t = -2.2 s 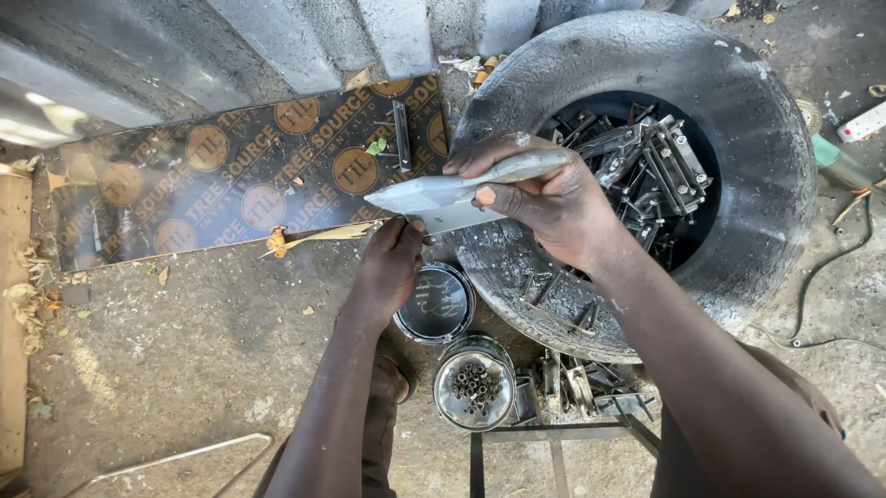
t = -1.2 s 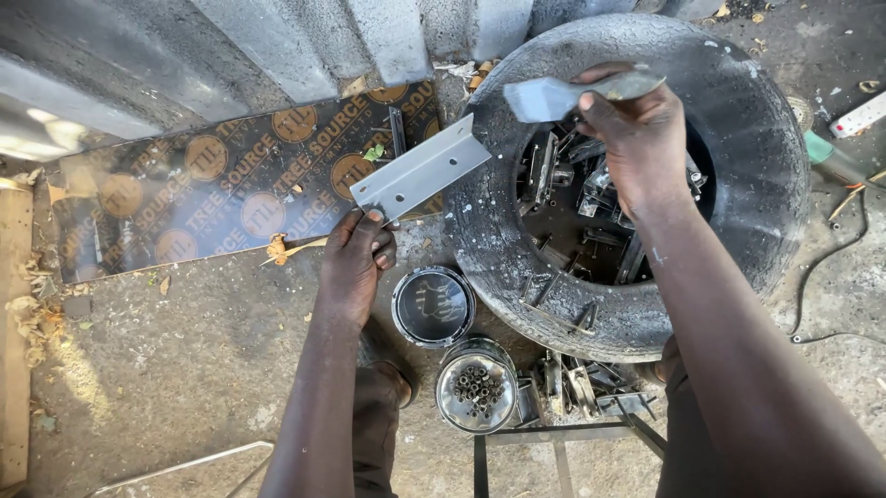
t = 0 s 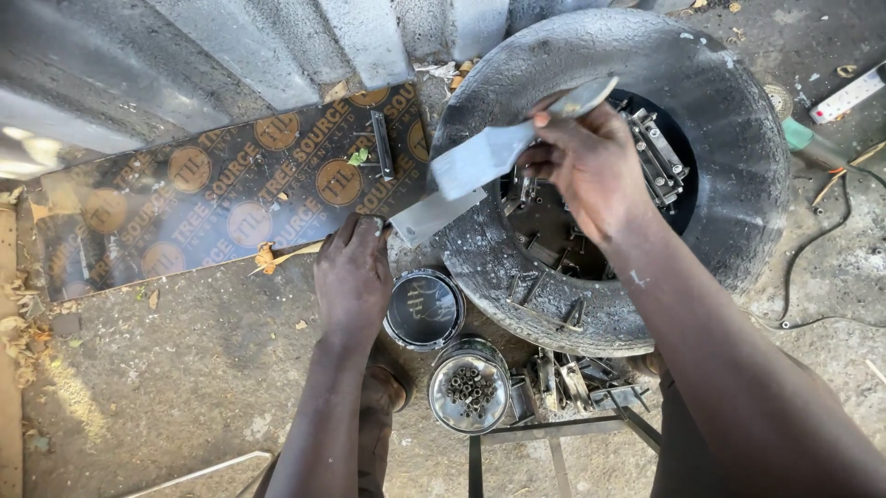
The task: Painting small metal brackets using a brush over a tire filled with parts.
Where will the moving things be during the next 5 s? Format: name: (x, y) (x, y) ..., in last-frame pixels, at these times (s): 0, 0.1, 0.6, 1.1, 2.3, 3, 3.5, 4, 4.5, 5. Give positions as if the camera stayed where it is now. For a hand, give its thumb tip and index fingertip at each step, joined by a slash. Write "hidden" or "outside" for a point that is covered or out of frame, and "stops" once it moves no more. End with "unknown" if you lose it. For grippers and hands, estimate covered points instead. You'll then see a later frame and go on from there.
paintbrush with grey paint: (519, 138) (478, 183) (559, 178) hidden (527, 332) (547, 333) (612, 267) (617, 208) (613, 206) (618, 200)
grey angle bracket with holes: (436, 212) (422, 221) (357, 183) (364, 167) (409, 154) (441, 133) (455, 131) (494, 113) (503, 111) (512, 107)
metal plate with two long bolts: (547, 303) (547, 303) (547, 303) (530, 293) (545, 298) (566, 269) (596, 228) (628, 147) (619, 147) (625, 140)
left hand: (383, 233)/(380, 237) (385, 231)/(379, 237) (316, 215)/(329, 222) (332, 212)/(354, 219) (375, 190)/(397, 196) (418, 191)/(433, 192) (442, 197)/(445, 196) (486, 198)/(476, 202) (494, 198)/(484, 201) (497, 193)/(490, 199)
right hand: (542, 119)/(533, 112) (496, 158)/(487, 148) (547, 153)/(547, 148) (534, 324)/(542, 310) (551, 333)/(552, 340) (555, 354)/(560, 344) (583, 263)/(585, 264) (576, 173)/(581, 188) (570, 175)/(572, 186) (579, 168)/(576, 180)

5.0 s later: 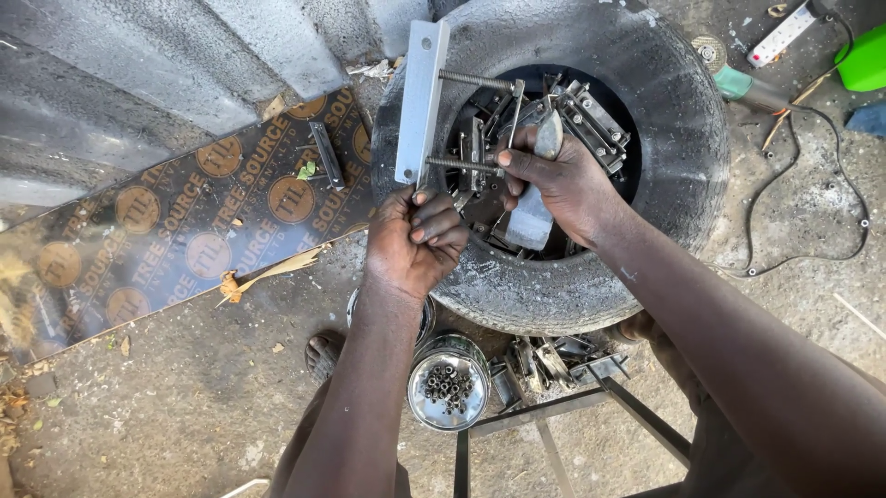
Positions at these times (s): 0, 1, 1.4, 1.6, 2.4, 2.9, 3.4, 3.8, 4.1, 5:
paintbrush with grey paint: (539, 183) (534, 191) (541, 188) (546, 185) (532, 190) (538, 173) (529, 170) (516, 176) (508, 182) (571, 118)
grey angle bracket with holes: (421, 104) (421, 100) (471, 101) (467, 99) (487, 101) (459, 98) (472, 110) (470, 105) (479, 113) (458, 132)
metal plate with two long bolts: (498, 127) (496, 125) (512, 132) (512, 129) (525, 128) (505, 130) (517, 129) (510, 126) (501, 129) (478, 131)
left hand: (424, 192)/(416, 200) (422, 184)/(419, 200) (442, 184)/(439, 206) (441, 183)/(438, 207) (457, 184)/(456, 211) (441, 182)/(441, 205) (466, 188)/(469, 211) (459, 185)/(461, 210) (457, 188)/(463, 212) (443, 181)/(449, 192)
right hand: (495, 156)/(495, 168) (499, 156)/(498, 159) (505, 160)/(498, 160) (507, 156)/(502, 155) (509, 149)/(506, 159) (504, 181)/(496, 154) (518, 188)/(527, 174) (508, 199)/(514, 179) (521, 194)/(519, 180) (539, 138)/(547, 130)

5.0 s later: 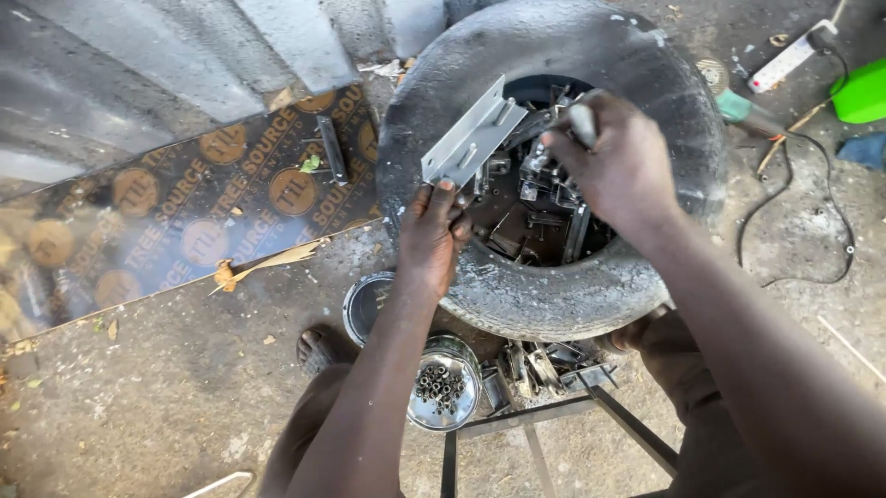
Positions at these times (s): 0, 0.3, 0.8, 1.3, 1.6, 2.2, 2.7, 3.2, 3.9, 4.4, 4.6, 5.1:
paintbrush with grey paint: (583, 129) (526, 171) (513, 195) (587, 195) (566, 208) (528, 249) (518, 213) (557, 200) (540, 201) (382, 315) (383, 305) (383, 303)
grey angle bracket with holes: (471, 136) (500, 153) (521, 161) (543, 162) (545, 130) (491, 176) (448, 185) (451, 192) (369, 205) (252, 258) (233, 265) (231, 257)
metal plate with two long bolts: (490, 136) (510, 158) (520, 171) (530, 183) (532, 153) (474, 156) (430, 159) (459, 159) (374, 210) (246, 261) (228, 268) (228, 262)
left hand: (452, 182)/(457, 193) (472, 197)/(487, 207) (467, 195)/(473, 199) (435, 174)/(447, 193) (513, 232)/(522, 227) (492, 186)/(500, 216) (466, 188)/(433, 200) (490, 203)/(420, 208) (394, 231)/(325, 218) (278, 279)/(212, 277) (260, 287)/(201, 283) (268, 280)/(191, 270)
right hand: (550, 146)/(558, 139) (506, 182)/(522, 171) (509, 199)/(515, 194) (562, 139)/(546, 168) (568, 126)/(547, 150) (500, 200)/(486, 216) (501, 229)/(500, 234) (512, 189)/(519, 196) (498, 170)/(506, 186) (388, 317)/(386, 312) (383, 304)/(383, 301) (378, 305)/(385, 294)

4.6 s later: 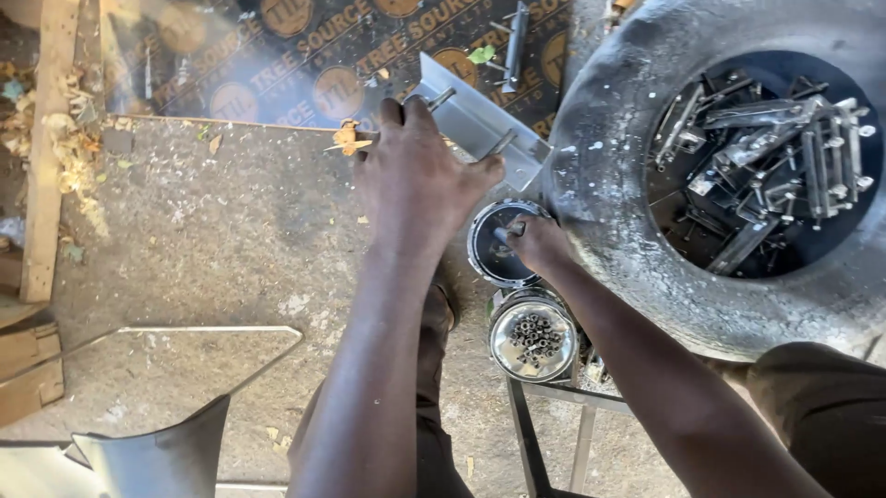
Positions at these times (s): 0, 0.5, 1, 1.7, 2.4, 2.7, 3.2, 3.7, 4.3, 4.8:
paintbrush with grey paint: (509, 232) (515, 230) (510, 233) (658, 211) outside outside outside (860, 169) (860, 166) outside
grey angle bracket with holes: (478, 122) (477, 111) (496, 112) (609, 67) (739, 12) (812, 25) (824, 20) (811, 16) (806, 23) (681, 106)
metal plate with two long bolts: (471, 123) (471, 116) (489, 113) (627, 79) (752, 27) (821, 37) (835, 32) (823, 26) (817, 34) (680, 100)
left hand: (501, 160)/(426, 128) (504, 155)/(423, 108) (517, 155)/(439, 107) (578, 157)/(572, 39) (693, 118)/outside (759, 123)/(771, 2) (769, 119)/outside (766, 111)/outside (761, 111)/outside (696, 140)/(643, 85)
right hand: (512, 231)/(509, 228) (513, 230)/(518, 222) (507, 235)/(508, 231) (693, 200)/(682, 203) outside outside outside outside outside outside

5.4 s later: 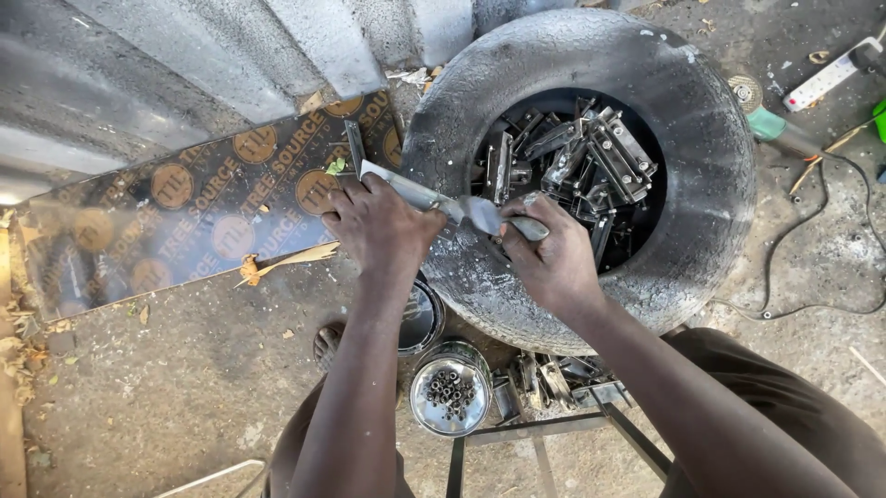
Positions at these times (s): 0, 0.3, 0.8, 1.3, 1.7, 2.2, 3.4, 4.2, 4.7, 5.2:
paintbrush with grey paint: (504, 220) (491, 230) (488, 232) (500, 213) (512, 208) (547, 174) (580, 243) (589, 164) (580, 231) (542, 243)
grey angle bracket with holes: (411, 191) (411, 189) (405, 185) (408, 190) (403, 186) (397, 171) (406, 216) (436, 207) (438, 202) (452, 201)
metal plate with two long bolts: hidden hidden hidden (405, 194) (401, 192) (393, 174) (402, 207) (424, 214) (423, 217) (437, 220)
metal plate with two long bolts: hidden hidden hidden hidden hidden hidden hidden (556, 169) (537, 201) (491, 216)
left hand: (451, 206)/(369, 183) (452, 203)/(370, 178) (452, 201)/(367, 177) (445, 204)/(366, 174) (442, 201)/(363, 174) (436, 182)/(347, 170) (422, 214)/(354, 214) (396, 187)/(426, 242) (406, 173)/(438, 231) (423, 171)/(449, 233)
right hand: (506, 228)/(505, 217) (497, 241)/(490, 234) (488, 242)/(484, 236) (501, 222)/(491, 216) (520, 215)/(511, 207) (566, 178)/(555, 169) (537, 237)/(540, 239) (599, 199)/(590, 181) (530, 204)/(522, 215) (494, 215)/(486, 222)

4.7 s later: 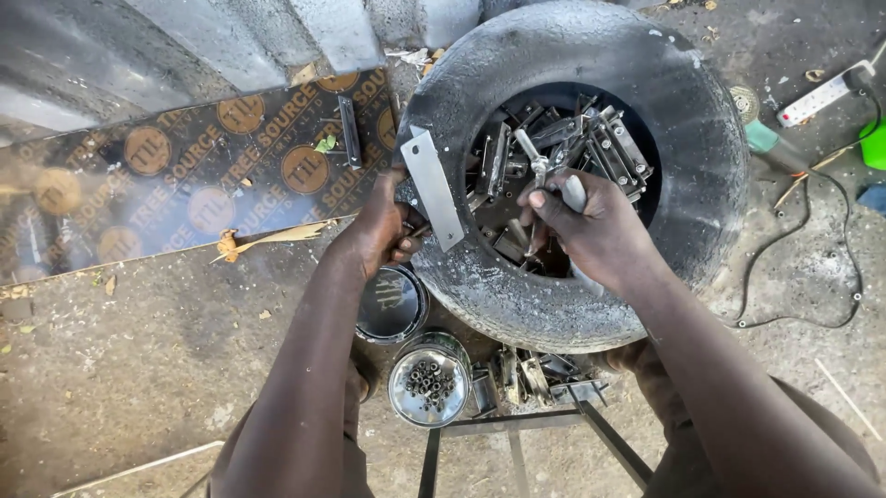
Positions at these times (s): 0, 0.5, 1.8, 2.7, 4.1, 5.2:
paintbrush with grey paint: (577, 228) (537, 238) (534, 235) (531, 237) (497, 207) (408, 172)
grey angle bracket with holes: (432, 188) (447, 188) (452, 191) (459, 193) (443, 184) (379, 108)
metal plate with two long bolts: (415, 202) (430, 206) (436, 213) (440, 212) (441, 185) (376, 112)
metal plate with two long bolts: (536, 194) (487, 206) (485, 206) (485, 208) (487, 238) hidden
left hand: (400, 154)/(429, 218) (419, 153)/(441, 221) (424, 159)/(448, 226) (434, 160)/(456, 229) (410, 162)/(443, 218) (312, 173)/(304, 195)
right hand: (528, 197)/(520, 208) (490, 205)/(481, 212) (488, 204)/(480, 211) (485, 206)/(478, 215) (438, 232)/(469, 201) (383, 117)/(390, 116)

